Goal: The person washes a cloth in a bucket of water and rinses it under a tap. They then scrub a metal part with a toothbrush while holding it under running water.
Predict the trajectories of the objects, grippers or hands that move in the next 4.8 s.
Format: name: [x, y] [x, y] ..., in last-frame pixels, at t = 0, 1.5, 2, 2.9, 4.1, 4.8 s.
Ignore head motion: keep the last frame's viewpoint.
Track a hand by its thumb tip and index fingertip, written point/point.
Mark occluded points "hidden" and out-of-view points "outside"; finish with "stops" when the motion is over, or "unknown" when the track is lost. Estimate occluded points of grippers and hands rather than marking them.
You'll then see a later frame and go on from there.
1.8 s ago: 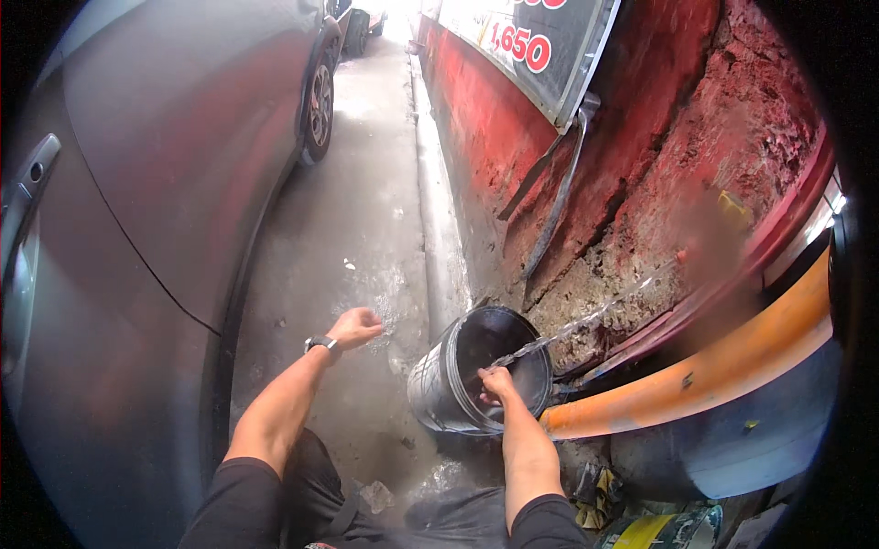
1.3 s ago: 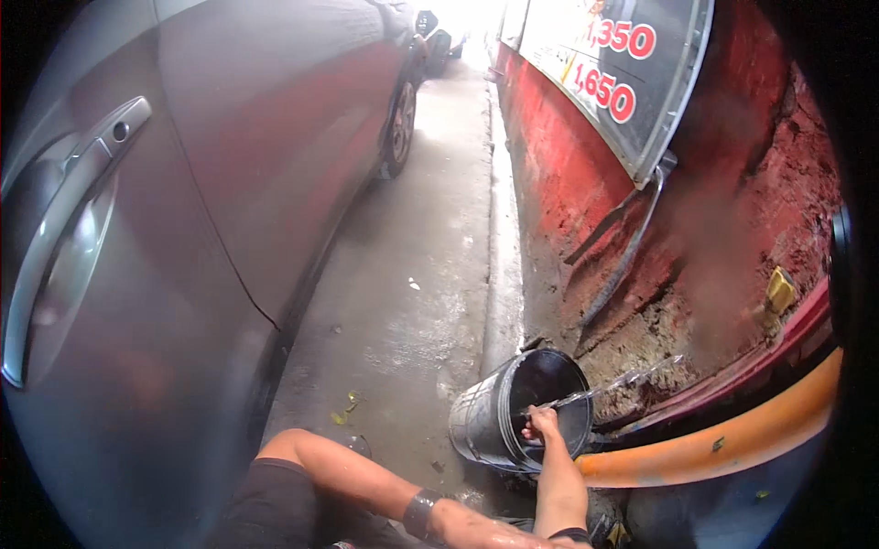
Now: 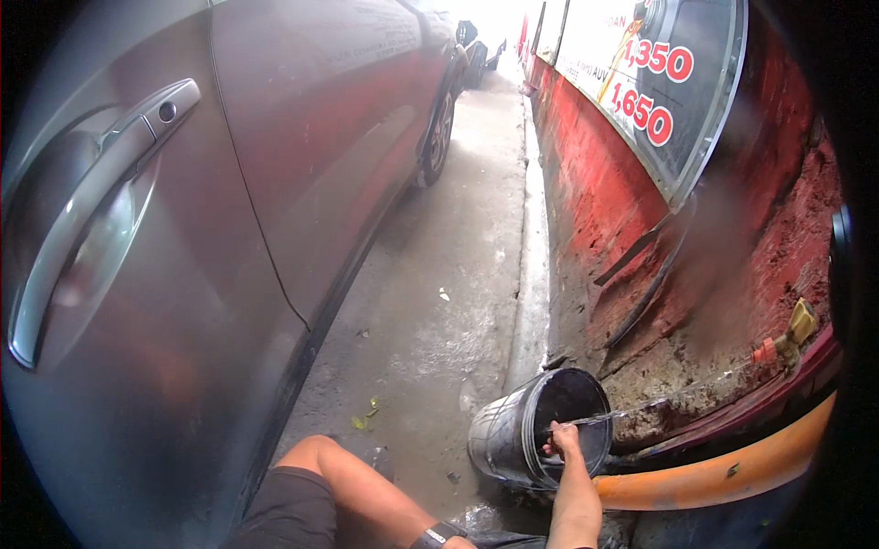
wristwatch with black strap: [434, 537] [444, 451] [377, 382] [518, 379] [509, 348] [455, 369]
left hand: outside [570, 485]/[570, 497] [420, 399]/[404, 394] [570, 365]/[558, 370] [548, 304]/[554, 315] [525, 367]/[516, 365]
right hand: [553, 422]/[552, 430] [553, 420]/[550, 431] [570, 405]/[561, 419] [583, 374]/[571, 369] [554, 368]/[555, 359] [528, 427]/[530, 427]

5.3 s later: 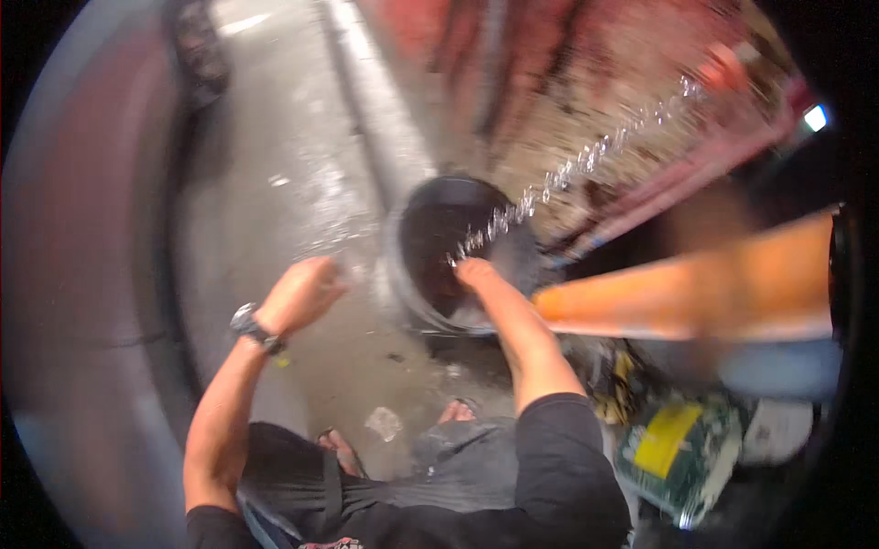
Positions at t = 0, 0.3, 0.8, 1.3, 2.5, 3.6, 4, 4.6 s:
white and pink toothbrush: hidden hidden [504, 266] [499, 278] [438, 270] [435, 289] [413, 306] [440, 317]
wristwatch with black strap: [251, 325] [296, 319] [372, 283] [379, 285] [386, 281] [388, 292] [383, 294] [376, 289]
left hand: [341, 287]/[335, 273] [344, 286]/[339, 280] [448, 262]/[435, 261] [457, 271]/[445, 267] [446, 280]/[442, 266] [452, 279]/[442, 274] [454, 270]/[442, 272] [452, 264]/[442, 271]
right hand: [460, 277]/[460, 275] [474, 279]/[478, 276] [508, 275]/[505, 275] [499, 278]/[492, 277] [432, 270]/[434, 270] [437, 295]/[447, 289] [437, 305]/[448, 304] [443, 327]/[462, 324]

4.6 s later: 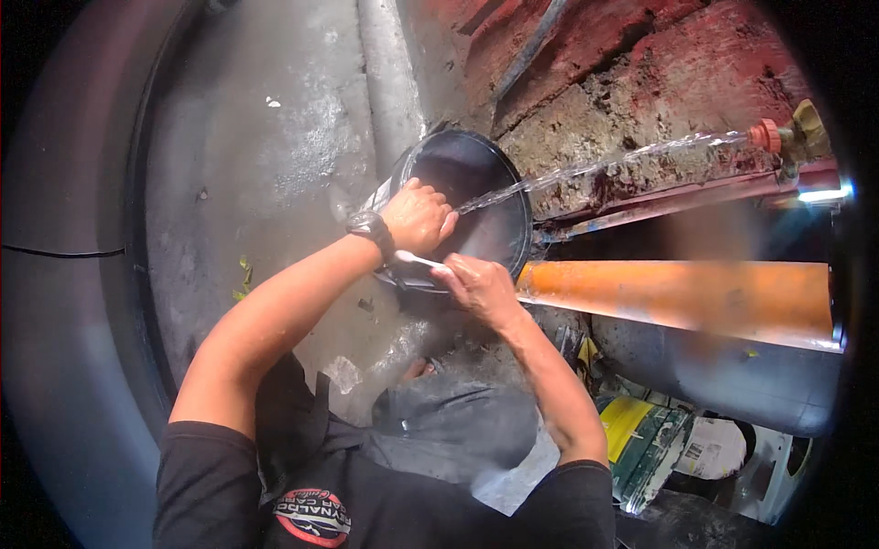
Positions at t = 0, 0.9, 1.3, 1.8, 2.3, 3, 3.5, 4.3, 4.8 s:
white and pink toothbrush: [435, 266] [480, 230] [428, 264] [432, 260] [438, 245] [519, 221] [443, 248] [479, 220] [393, 258]
wristwatch with black strap: [367, 228] [371, 230] [374, 227] [372, 231] [380, 238] [388, 235] [381, 237] [333, 224] [306, 224]
left hand: [453, 216]/[439, 221] [456, 213]/[440, 220] [458, 209]/[443, 216] [453, 216]/[436, 220] [448, 225]/[435, 223] [456, 221]/[438, 223] [454, 221]/[436, 224] [327, 149]/[333, 127] [307, 120]/[299, 108]
right hand: [439, 277]/[456, 278] [484, 237]/[470, 255] [439, 273]/[440, 271] [439, 272]/[447, 271] [441, 258]/[450, 257] [513, 221]/[505, 237] [445, 264]/[450, 261] [483, 215]/[464, 225] [384, 288]/[384, 290]

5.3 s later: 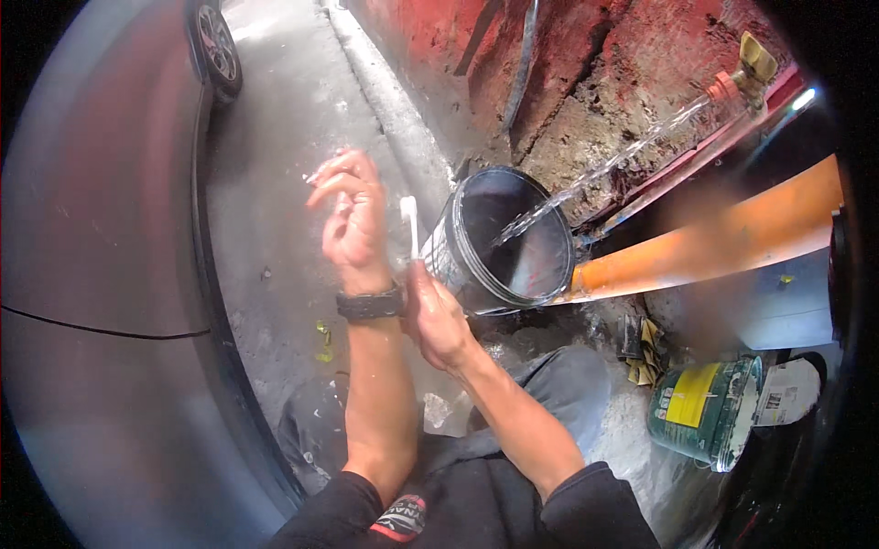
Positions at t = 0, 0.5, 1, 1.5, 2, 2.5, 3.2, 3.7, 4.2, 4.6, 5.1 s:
white and pink toothbrush: [415, 251] [422, 236] [409, 284] [406, 304] [404, 287] [405, 271] [410, 259] [405, 265] [426, 252] [416, 268] [423, 253]
wristwatch with black strap: [369, 303] [381, 298] [399, 292] [413, 287] [394, 275] [371, 266] [362, 269] [367, 260] [375, 261] [386, 283] [397, 285]
left hand: [330, 172]/[328, 158] [359, 160]/[373, 157] [370, 172]/[372, 170] [433, 181]/[426, 176] [371, 166]/[406, 155] [461, 175]/[448, 173] [434, 176]/[421, 169] [391, 153]/[393, 163] [378, 154]/[393, 163] [401, 170]/[417, 179] [391, 179]/[417, 179]
right hand: [418, 270]/[398, 282] [413, 261]/[422, 260] [410, 299]/[426, 277] [439, 312]/[428, 282] [423, 293]/[421, 266] [408, 297]/[422, 299] [399, 286]/[411, 300] [396, 286]/[398, 280] [405, 293]/[382, 276] [410, 281]/[394, 269] [418, 288]/[413, 278]

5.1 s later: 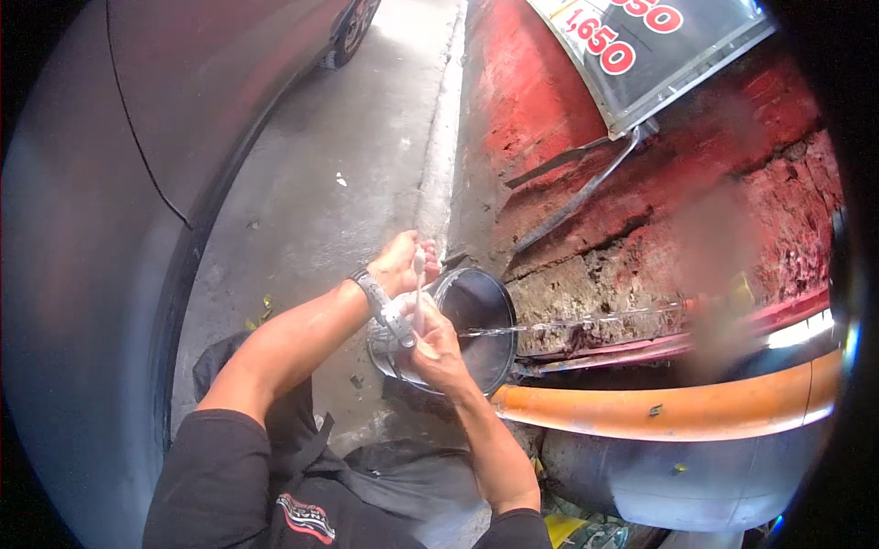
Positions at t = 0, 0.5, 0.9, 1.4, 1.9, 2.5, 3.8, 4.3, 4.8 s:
white and pink toothbrush: [419, 299] [495, 310] [553, 325] [514, 339] [519, 336] [523, 354] [494, 343] [497, 338] [515, 351]
wristwatch with black strap: [385, 309] [452, 323] [502, 332] [476, 329] [476, 329] [479, 333] [475, 330] [477, 325] [484, 334]
left hand: [420, 231]/[439, 245] [402, 190]/[453, 199] [487, 329]/[491, 338] [483, 324]/[483, 326] [490, 326]/[496, 326] [487, 331]/[491, 333] [490, 286]/[500, 315] [483, 281]/[501, 311] [501, 326]/[506, 334]
right hand: [398, 322]/[399, 312] [454, 335]/[450, 328] [536, 318]/[527, 315] [524, 328]/[511, 331] [523, 344]/[510, 344] [528, 358]/[512, 364] [498, 356]/[495, 362] [499, 349]/[498, 355] [517, 358]/[514, 361]

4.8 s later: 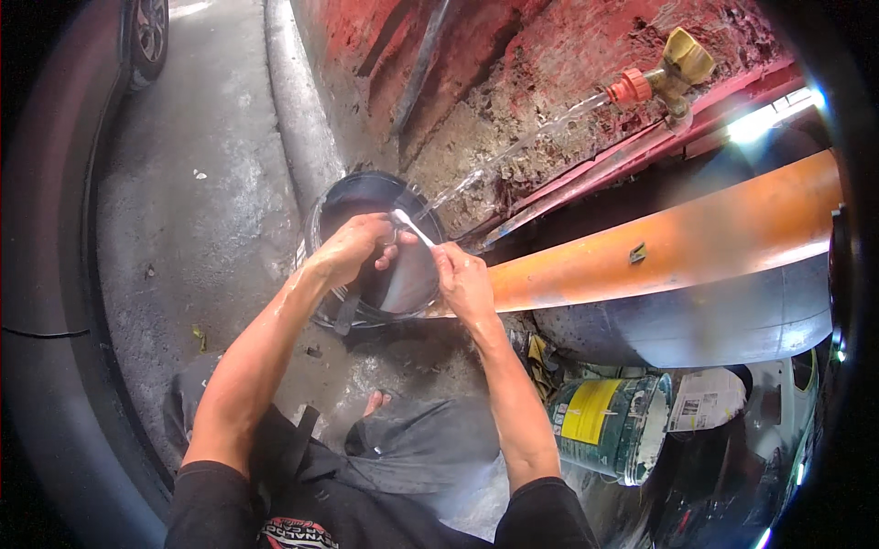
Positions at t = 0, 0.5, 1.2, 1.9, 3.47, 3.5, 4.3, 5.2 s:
white and pink toothbrush: [429, 243] [422, 237] [428, 247] [419, 234] [423, 248] [422, 249] [381, 257] [390, 240]
wristwatch with black strap: [380, 244] [389, 239] [376, 233] [372, 235] [358, 213] [359, 213] [350, 220] [351, 218]
left hand: [393, 226]/[406, 231] [396, 225]/[407, 228] [379, 216]/[384, 228] [375, 218]/[387, 222] [355, 206]/[355, 200] [357, 208]/[357, 201] [350, 209]/[357, 209] [336, 205]/[355, 209]
right hand: [434, 250]/[434, 254] [432, 250]/[434, 257] [433, 251]/[434, 257] [425, 242]/[426, 248] [429, 242]/[410, 253] [429, 242]/[410, 253] [383, 266]/[389, 270] [385, 256]/[390, 267]

